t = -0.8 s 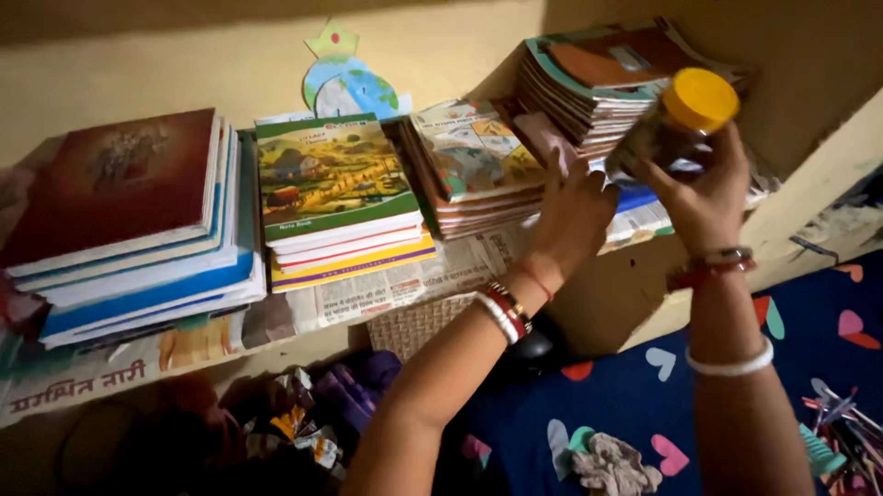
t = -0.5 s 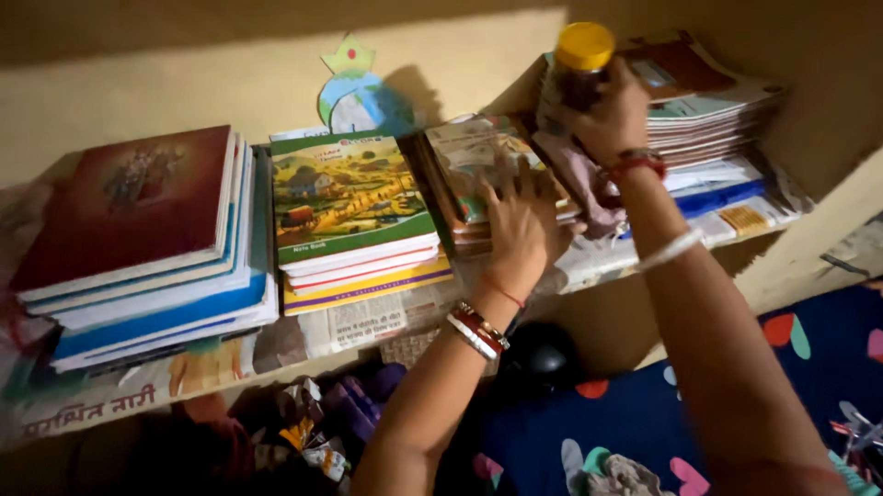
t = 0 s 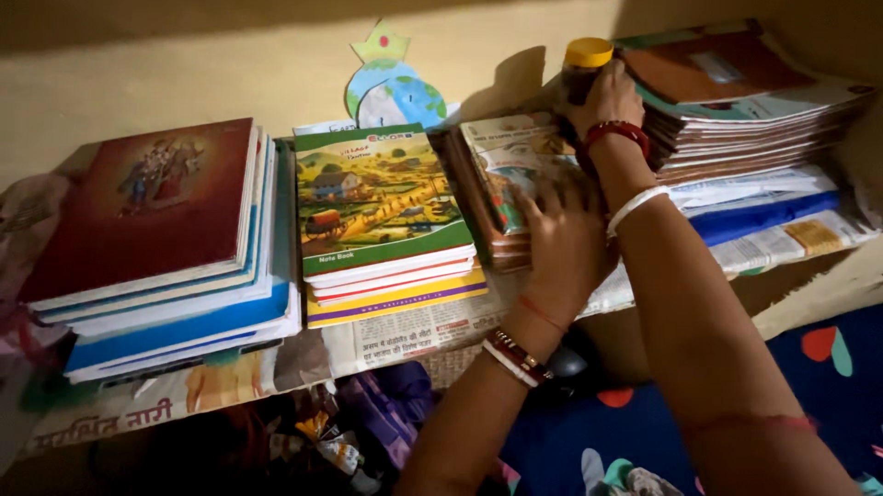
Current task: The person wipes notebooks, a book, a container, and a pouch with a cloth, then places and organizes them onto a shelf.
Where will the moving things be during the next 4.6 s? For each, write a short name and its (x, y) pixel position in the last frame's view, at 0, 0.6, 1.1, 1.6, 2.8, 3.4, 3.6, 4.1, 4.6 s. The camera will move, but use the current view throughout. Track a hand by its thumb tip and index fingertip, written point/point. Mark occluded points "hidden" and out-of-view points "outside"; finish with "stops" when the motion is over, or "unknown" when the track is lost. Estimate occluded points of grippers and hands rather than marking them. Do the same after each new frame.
clear jar with yellow lid: (582, 74) (581, 78) (579, 74) (566, 85) (589, 79) (593, 80) (601, 83) (613, 106) (613, 106)
pink pouch: (627, 192) (627, 192) (627, 192) (627, 192) (627, 192) (627, 192) (627, 192) (647, 194) (653, 207)
left hand: (618, 233)/(580, 172) (610, 243)/(584, 194) (599, 234)/(579, 192) (614, 241)/(581, 182) (647, 255)/(622, 187) (642, 248)/(604, 185) (606, 236)/(610, 179) (605, 247)/(595, 183) (600, 246)/(595, 186)
right hand: (556, 106)/(608, 72) (565, 120)/(613, 78) (574, 111)/(595, 73) (615, 108)/(621, 104) (580, 88)/(612, 40) (602, 98)/(611, 39) (608, 89)/(616, 43) (631, 195)/(636, 172) (652, 200)/(645, 173)

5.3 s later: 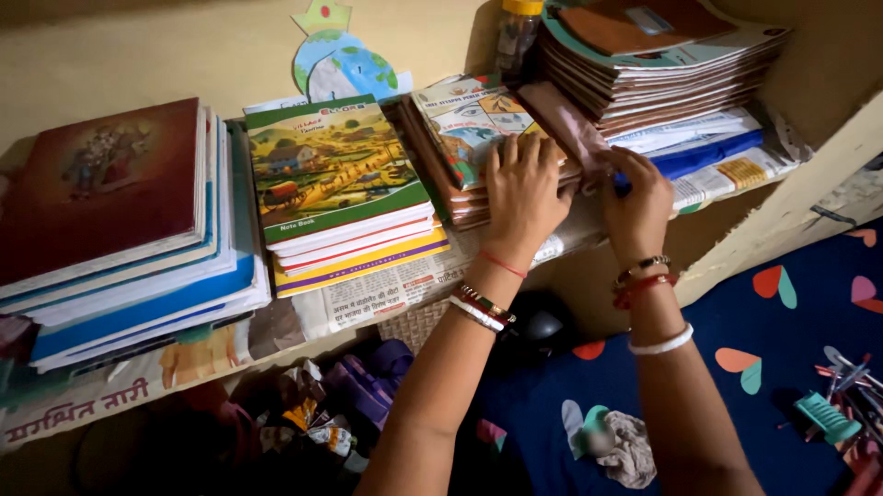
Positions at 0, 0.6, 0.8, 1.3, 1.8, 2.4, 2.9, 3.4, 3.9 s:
pink pouch: (566, 124) (555, 114) (550, 110) (541, 116) (544, 115) (537, 121) (537, 121) hidden hidden
crumpled pale cloth: (622, 448) (622, 448) (622, 448) (622, 448) (622, 448) (622, 448) (622, 448) (622, 448) (536, 328)
left hand: (567, 186)/(548, 141) (566, 169)/(539, 133) (562, 168)/(535, 132) (551, 175)/(527, 136) (551, 175)/(529, 135) (542, 186)/(521, 125) (514, 373)/(516, 351) (500, 426)/(503, 410) (513, 435)/(513, 418)
right hand: (606, 175)/(606, 152) (584, 186)/(617, 139) (581, 185)/(610, 137) (611, 174)/(610, 143) (574, 186)/(598, 151) (588, 198)/(606, 147) (610, 350)/(604, 324) (555, 407)/(554, 382) (526, 404)/(526, 397)

